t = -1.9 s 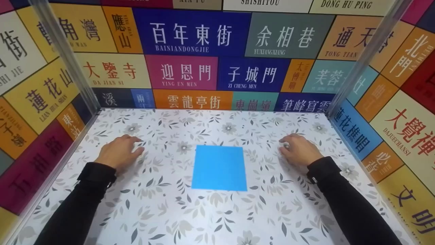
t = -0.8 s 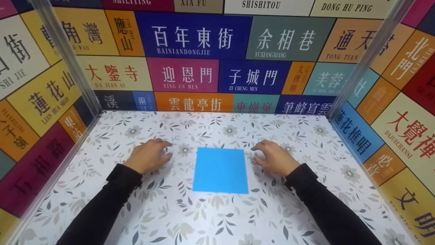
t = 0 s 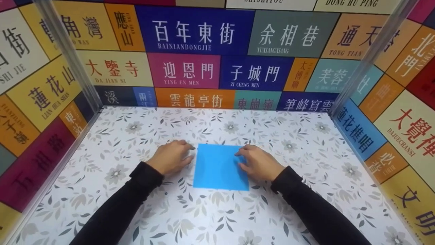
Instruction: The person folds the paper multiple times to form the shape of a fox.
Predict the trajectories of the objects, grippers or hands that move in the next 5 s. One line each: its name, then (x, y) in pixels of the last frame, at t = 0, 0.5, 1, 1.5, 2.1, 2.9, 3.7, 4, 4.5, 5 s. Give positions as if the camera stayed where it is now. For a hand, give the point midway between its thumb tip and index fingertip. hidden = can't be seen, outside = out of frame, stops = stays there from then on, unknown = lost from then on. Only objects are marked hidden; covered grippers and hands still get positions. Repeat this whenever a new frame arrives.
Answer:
left hand: (198, 150) (209, 154) (212, 158) (211, 160) (211, 161) (210, 160) (209, 160) (209, 160) stops
right hand: (242, 157) (237, 162) (236, 166) (236, 169) (236, 170) (231, 178) (229, 180) (231, 174) stops

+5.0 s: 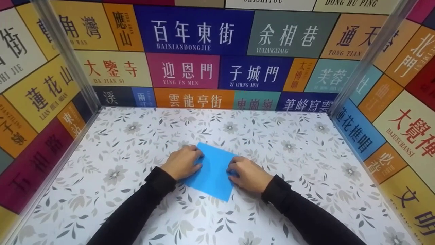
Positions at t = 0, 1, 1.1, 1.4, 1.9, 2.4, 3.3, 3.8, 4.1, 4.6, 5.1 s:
left hand: (207, 158) (203, 142) (203, 142) (204, 143) (205, 143) (206, 142) (207, 147) (211, 153) (214, 158) (216, 162) (217, 163)

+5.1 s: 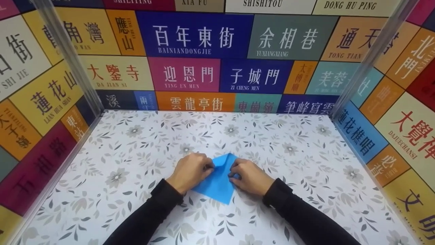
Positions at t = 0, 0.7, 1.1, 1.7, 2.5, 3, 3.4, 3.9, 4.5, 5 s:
left hand: (218, 165) (219, 169) (220, 171) (221, 172) (222, 186) (225, 188) stops

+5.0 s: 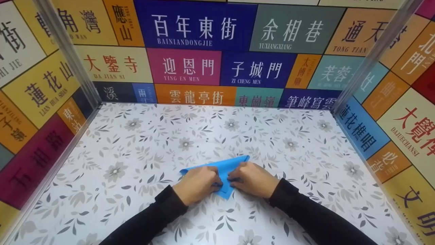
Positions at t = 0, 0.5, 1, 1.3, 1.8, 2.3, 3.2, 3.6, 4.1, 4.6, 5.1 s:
right hand: (234, 178) (233, 178) (233, 181) (234, 182) (235, 183) (235, 185) (235, 185) (236, 185) (236, 186) (235, 187) (234, 190)

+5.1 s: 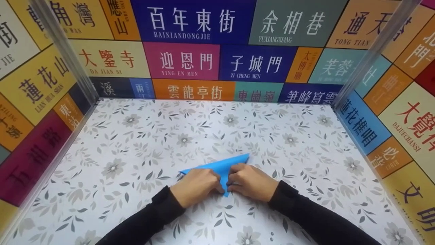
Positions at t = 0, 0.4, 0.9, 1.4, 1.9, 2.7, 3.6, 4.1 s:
right hand: (233, 186) (232, 185) (232, 185) (233, 161) (226, 156) (220, 157) (224, 154) (226, 153)

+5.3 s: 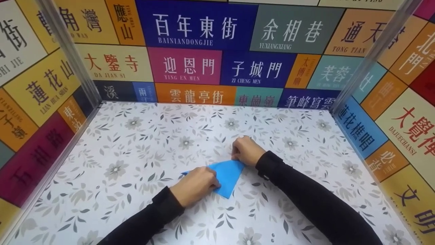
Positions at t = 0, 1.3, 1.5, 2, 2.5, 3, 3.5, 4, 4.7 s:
left hand: (222, 184) (223, 183) (224, 183) (224, 184) (224, 184) (223, 184) (221, 162) (221, 156) (222, 154)
right hand: (238, 154) (252, 150) (249, 150) (234, 166) (235, 175) stops

